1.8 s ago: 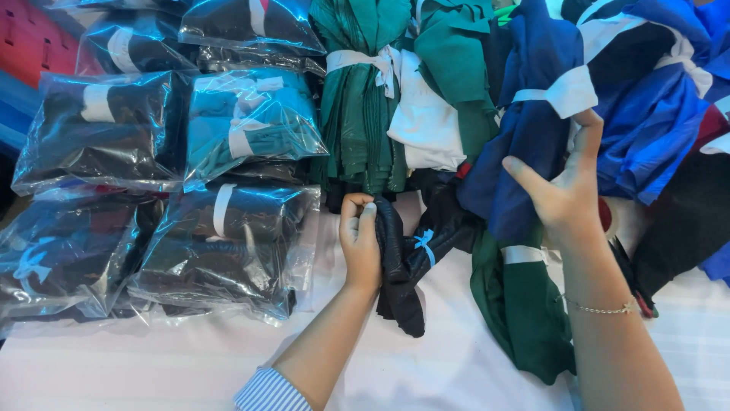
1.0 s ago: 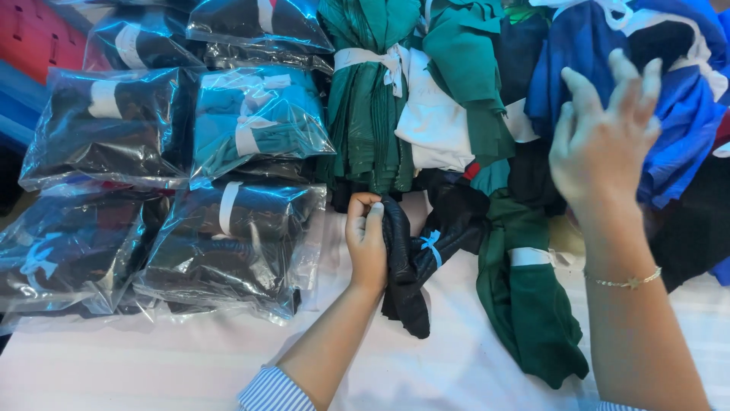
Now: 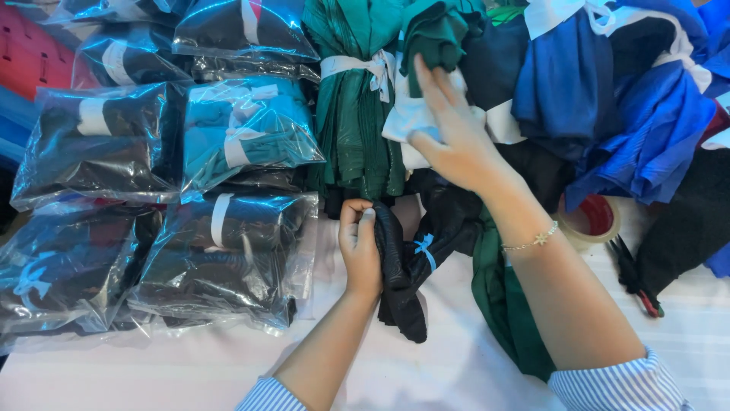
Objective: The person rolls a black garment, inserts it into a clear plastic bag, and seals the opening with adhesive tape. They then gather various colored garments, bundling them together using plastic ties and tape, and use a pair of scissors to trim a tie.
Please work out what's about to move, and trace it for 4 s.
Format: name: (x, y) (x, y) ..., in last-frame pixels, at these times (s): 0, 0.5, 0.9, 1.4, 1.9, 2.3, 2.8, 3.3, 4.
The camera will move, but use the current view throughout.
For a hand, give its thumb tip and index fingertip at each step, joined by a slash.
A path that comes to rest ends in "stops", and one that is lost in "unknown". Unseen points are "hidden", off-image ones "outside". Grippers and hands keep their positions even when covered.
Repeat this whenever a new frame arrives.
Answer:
green folded garment bundle: (437, 40) (421, 60) stops
dark green garment bundle with white band: (500, 291) (500, 291) (500, 279) (505, 280) (521, 286) (520, 285) (518, 284) (521, 281) (449, 261)
black garment bundle with light blue tie: (416, 257) (416, 257) (414, 256) (411, 255) (412, 254) (411, 255) (411, 255) (412, 256) (400, 267)
right hand: (420, 137)/(409, 64) (495, 211)/(510, 221) (476, 261)/(512, 218) (489, 258)/(511, 221) (505, 299)/(517, 224) (506, 243)/(520, 220) (508, 232)/(513, 217) (506, 290)/(517, 219) (460, 300)/(454, 247)

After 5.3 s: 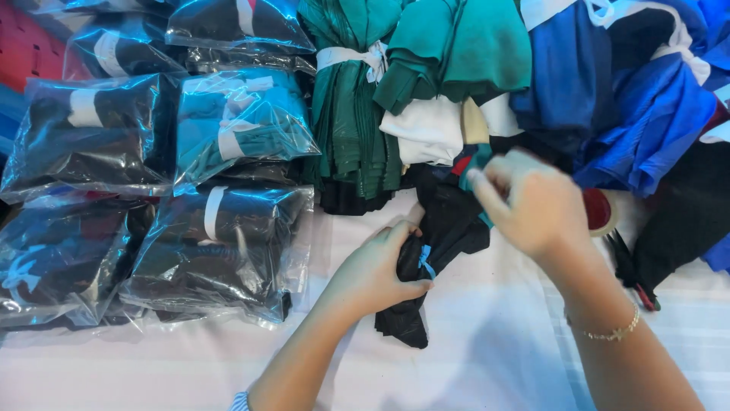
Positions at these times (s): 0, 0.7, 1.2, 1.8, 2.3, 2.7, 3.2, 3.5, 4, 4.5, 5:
black garment bundle with light blue tie: (428, 257) (472, 217) (413, 42) stops
royal blue bundle with wide white tie: (659, 103) (659, 103) (659, 103) (673, 113) (398, 233) (400, 231) (398, 233) (401, 230) (396, 232) (394, 230) (368, 206)
royal blue bundle with thin white tie: (719, 253) (719, 253) (719, 253) (719, 253) (719, 253) (719, 253) outside outside outside outside (488, 257)
left hand: (432, 287)/(421, 228) (395, 223)/(430, 198) (409, 227)/(434, 223) (412, 227)/(435, 226) (417, 221)/(401, 212) (409, 220)/(404, 213) (407, 220)/(398, 212) (409, 220)/(423, 223) (404, 223)/(404, 213) (403, 223)/(400, 213) (412, 210)/(402, 225)
right hand: (473, 177)/(491, 198) (478, 246)/(502, 190) (563, 10)/outside (679, 171)/(718, 121) (444, 294)/(425, 257) unknown

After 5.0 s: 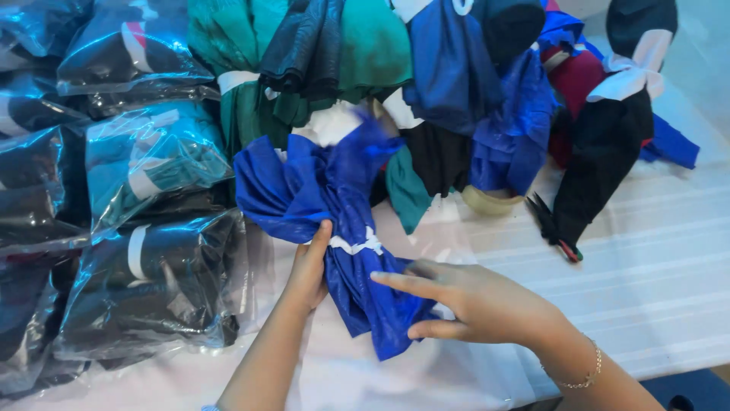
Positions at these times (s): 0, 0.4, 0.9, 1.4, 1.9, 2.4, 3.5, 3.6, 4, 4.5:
royal blue bundle with wide white tie: (299, 211) (305, 215) (339, 251) (347, 241) (372, 274) (361, 264) (327, 249) (327, 249) (327, 244) (332, 244)
royal blue bundle with thin white tie: (363, 242) (358, 250) (406, 247) (386, 227) stops
left hand: (335, 207)/(339, 223) (337, 209)/(353, 222) (352, 233)/(352, 232) (366, 254)/(369, 259) (309, 247)/(296, 185) (339, 250)/(340, 198) (304, 238)/(281, 204) (301, 239)/(281, 206) (287, 225)/(292, 202) (290, 224)/(298, 203)
right hand: (409, 330)/(382, 279) (378, 234)/(389, 193) (404, 227)/(418, 185) (351, 295)/(366, 234) (401, 293)/(385, 256) (373, 292)/(367, 233) (362, 321)/(358, 291) (365, 315)/(378, 288) (368, 293)/(360, 267) (362, 295)/(369, 263)

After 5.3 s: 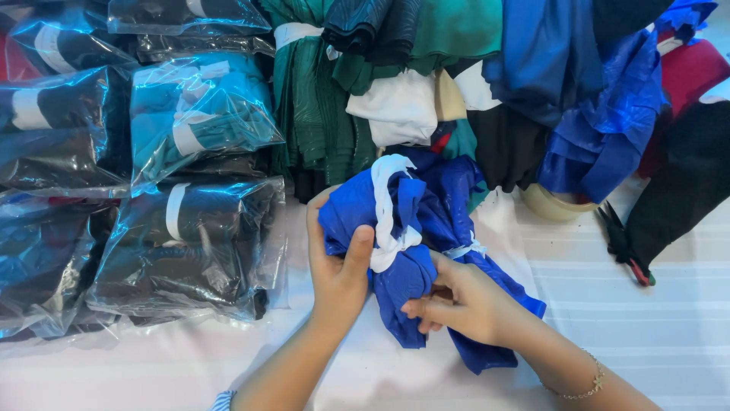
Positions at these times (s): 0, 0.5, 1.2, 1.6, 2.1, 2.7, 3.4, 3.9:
royal blue bundle with wide white tie: (380, 237) (386, 230) (405, 228) (415, 249) (416, 246) (414, 238) (393, 225) (410, 241)
left hand: (365, 230)/(345, 193) (356, 226)/(344, 193) (404, 235)/(391, 200) (422, 247)/(402, 200) (414, 232)/(401, 202) (420, 235)/(400, 199) (375, 190)/(359, 188) (395, 218)/(385, 198)
right hand: (404, 308)/(399, 268) (430, 288)/(427, 247) (426, 288)/(451, 194) (416, 313)/(434, 212) (403, 289)/(414, 226) (409, 274)/(413, 217) (452, 247)/(449, 219) (686, 169)/(691, 156)

